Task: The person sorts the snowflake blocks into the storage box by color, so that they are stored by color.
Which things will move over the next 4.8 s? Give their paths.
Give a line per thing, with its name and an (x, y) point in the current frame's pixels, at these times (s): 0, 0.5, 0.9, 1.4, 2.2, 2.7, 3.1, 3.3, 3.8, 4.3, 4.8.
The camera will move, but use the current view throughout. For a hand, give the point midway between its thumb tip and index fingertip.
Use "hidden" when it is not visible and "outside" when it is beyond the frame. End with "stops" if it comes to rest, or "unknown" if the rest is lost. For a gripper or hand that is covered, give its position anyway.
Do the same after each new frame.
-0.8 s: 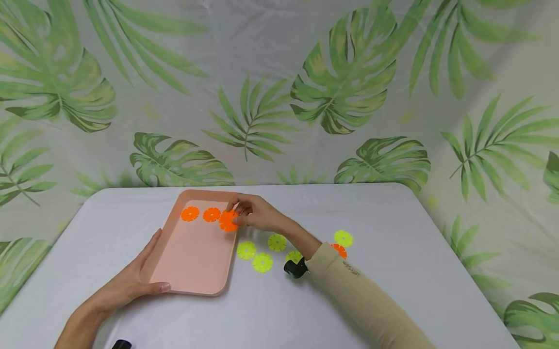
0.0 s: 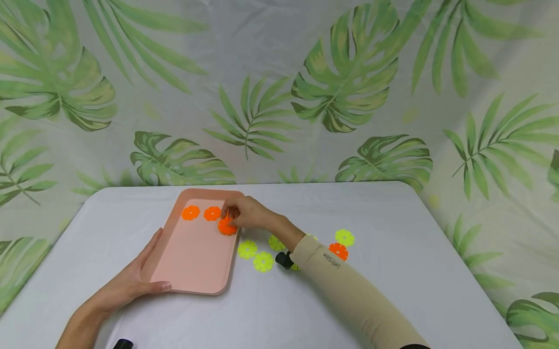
orange snowflake block: (319, 265) (319, 265) (319, 265) (319, 265) (319, 265) (319, 265) (319, 264) (319, 264) (318, 265) (310, 258) (293, 241)
right hand: (232, 222) (232, 222) (236, 213) (265, 210) (305, 236) (317, 254) (322, 262) (322, 263) (321, 262) (311, 253) (293, 236)

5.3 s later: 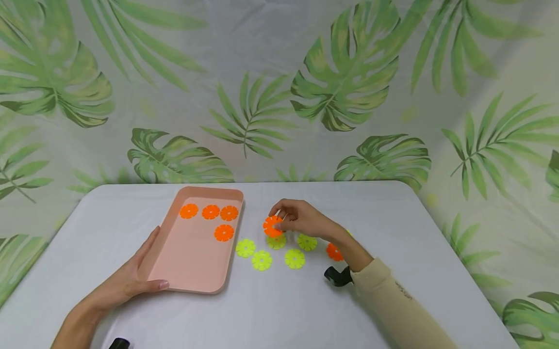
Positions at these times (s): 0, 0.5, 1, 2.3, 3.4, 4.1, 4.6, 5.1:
orange snowflake block: (274, 227) (263, 220) (248, 217) (209, 219) (200, 229) stops
right hand: (278, 224) (267, 214) (255, 211) (217, 214) (210, 222) (223, 214) (252, 212) (279, 211)

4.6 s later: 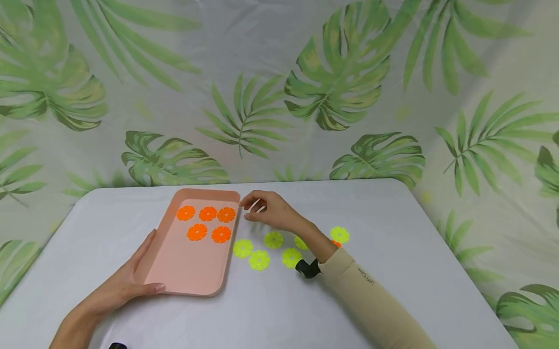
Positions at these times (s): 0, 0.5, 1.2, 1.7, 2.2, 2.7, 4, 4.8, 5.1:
orange snowflake block: (335, 245) (335, 245) (335, 245) (335, 245) (333, 249) (329, 246) (294, 225) (269, 218) (261, 216)
right hand: (248, 212) (275, 211) (308, 224) (328, 238) (335, 246) (330, 246) (299, 221) (276, 215) (268, 211)

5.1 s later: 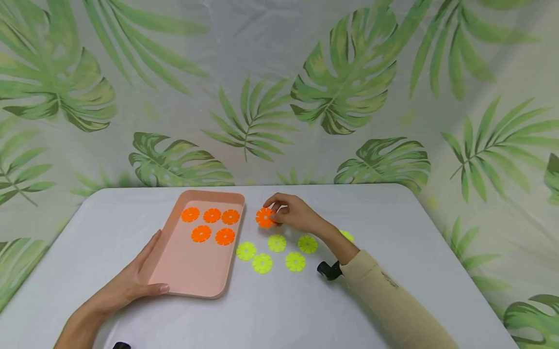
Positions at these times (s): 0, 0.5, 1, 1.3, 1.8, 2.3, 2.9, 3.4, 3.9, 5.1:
orange snowflake block: (266, 218) (247, 213) (224, 212) (207, 219) (186, 227) (184, 231) stops
right hand: (272, 213) (253, 209) (230, 207) (216, 213) (196, 221) (193, 226) (190, 226) (193, 227) (217, 217) (252, 242)

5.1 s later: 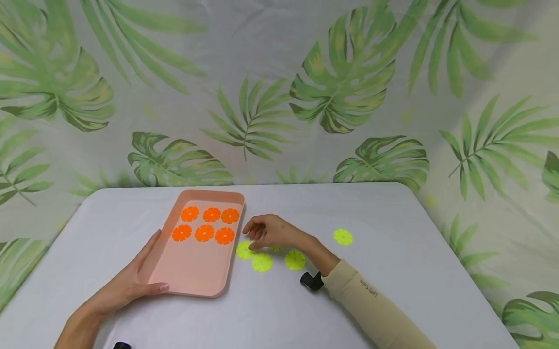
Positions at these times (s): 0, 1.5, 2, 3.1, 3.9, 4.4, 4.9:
yellow snowflake block: (245, 250) (244, 233) (229, 226) (220, 248) (219, 258) stops
right hand: (252, 241) (248, 228) (235, 221) (225, 242) (225, 243) (241, 229) (260, 231)

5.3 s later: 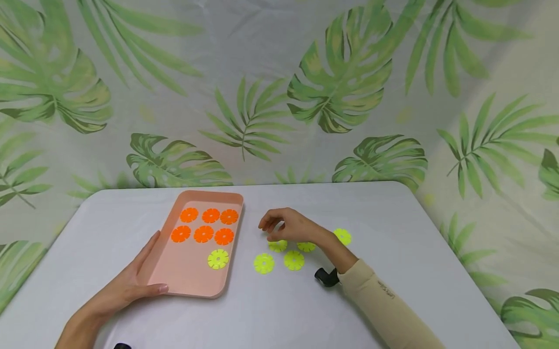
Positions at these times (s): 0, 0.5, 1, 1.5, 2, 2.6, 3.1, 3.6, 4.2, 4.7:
yellow snowflake block: (277, 243) (277, 243) (277, 243) (279, 242) (282, 242) (271, 232) (254, 226) (240, 227) (219, 228) (212, 231)
right hand: (268, 233) (275, 237) (276, 241) (280, 243) (282, 238) (271, 228) (254, 222) (243, 222) (224, 223) (216, 226)

